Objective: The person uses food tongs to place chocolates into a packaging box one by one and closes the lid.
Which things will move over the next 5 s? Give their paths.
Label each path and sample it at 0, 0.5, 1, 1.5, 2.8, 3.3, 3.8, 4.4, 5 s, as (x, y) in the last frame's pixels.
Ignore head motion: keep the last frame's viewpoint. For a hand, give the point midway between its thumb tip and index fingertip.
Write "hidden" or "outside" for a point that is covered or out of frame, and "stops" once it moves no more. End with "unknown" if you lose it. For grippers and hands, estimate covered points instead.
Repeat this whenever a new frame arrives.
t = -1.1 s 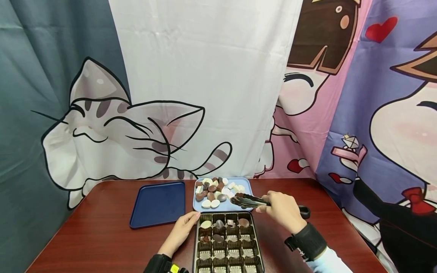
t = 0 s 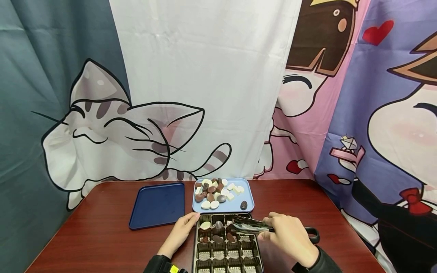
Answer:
black and metal food tongs: (266, 227) (267, 215) (270, 206) (265, 207) (269, 205) (276, 220) (276, 233) (276, 230) (265, 211)
dark oval chocolate: (244, 205) (244, 205) (244, 205) (244, 205) (243, 200) (246, 214) (245, 232) (247, 238) (247, 238)
right hand: (255, 232) (258, 219) (261, 211) (257, 213) (260, 211) (264, 225) (266, 239) (265, 235) (255, 217)

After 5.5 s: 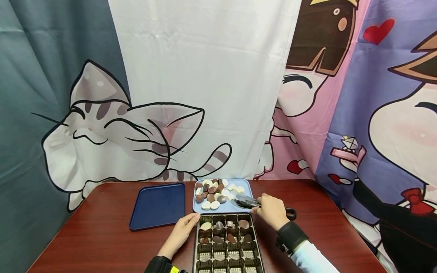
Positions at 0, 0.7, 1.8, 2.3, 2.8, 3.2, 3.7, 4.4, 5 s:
black and metal food tongs: (259, 205) (255, 201) (251, 208) (244, 222) (249, 217) (255, 210) (263, 205) (258, 198) (261, 200)
white square chocolate: (230, 196) (231, 196) (221, 200) (206, 225) stops
right hand: (250, 210) (246, 207) (240, 210) (236, 226) (239, 221) (245, 213) (254, 210) (251, 203) (254, 203)

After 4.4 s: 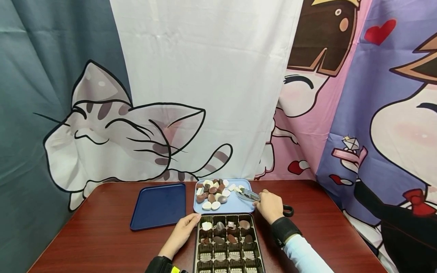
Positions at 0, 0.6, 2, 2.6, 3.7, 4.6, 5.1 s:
black and metal food tongs: (259, 199) (262, 200) (244, 240) (244, 245) (264, 199) (257, 195) (260, 195)
white rectangular chocolate: (238, 190) (239, 190) (206, 239) (205, 256) stops
right hand: (252, 203) (254, 203) (235, 243) (233, 250) (256, 202) (252, 198) (250, 198)

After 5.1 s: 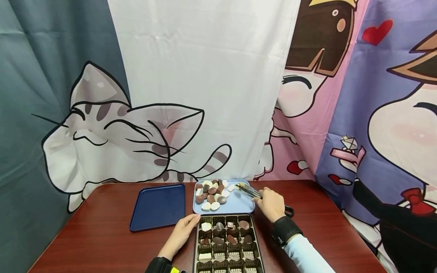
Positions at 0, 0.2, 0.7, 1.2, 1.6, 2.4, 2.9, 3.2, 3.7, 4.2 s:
black and metal food tongs: (259, 196) (260, 198) (255, 212) (254, 240) (253, 251) (256, 230) (256, 206) (252, 201) (246, 201) (246, 201)
white oval chocolate: (238, 187) (237, 187) (224, 201) (218, 236) (218, 251) (221, 255) stops
right hand: (250, 198) (249, 200) (244, 214) (241, 243) (241, 255) (243, 232) (247, 212) (245, 206) (240, 207) (241, 207)

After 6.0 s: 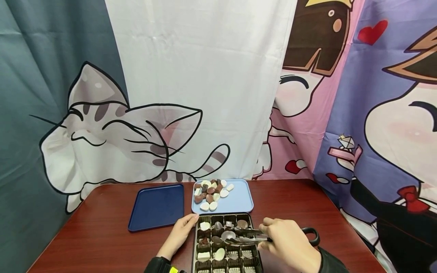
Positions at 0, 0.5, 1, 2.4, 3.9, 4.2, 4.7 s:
black and metal food tongs: (264, 236) (268, 242) (263, 226) (236, 203) (270, 212) (281, 233) (282, 240)
glossy gray-brown chocolate: (228, 236) (232, 254) stops
white oval chocolate: (213, 206) (213, 206) (213, 206) (213, 206) (235, 213) (243, 235) (247, 253)
right hand: (254, 241) (257, 250) (249, 231) (230, 211) (258, 219) (266, 239) (269, 246)

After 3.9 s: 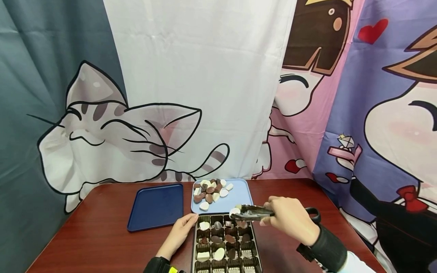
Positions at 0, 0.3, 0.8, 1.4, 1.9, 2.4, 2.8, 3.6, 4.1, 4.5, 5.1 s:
black and metal food tongs: (270, 212) (280, 233) (282, 240) (269, 209) (254, 193) (243, 188) (242, 190) (245, 197) (243, 223) (239, 246) (241, 254)
white oval chocolate: (235, 212) (243, 235) (247, 252) stops
milk-brown chocolate piece: (218, 187) (218, 187) (218, 187) (218, 187) (218, 187) (218, 187) (219, 188) (215, 192) (208, 220) (200, 250) (203, 267)
right hand: (258, 219) (266, 239) (269, 246) (257, 211) (244, 195) (233, 194) (232, 194) (234, 200) (232, 226) (227, 250) (228, 259)

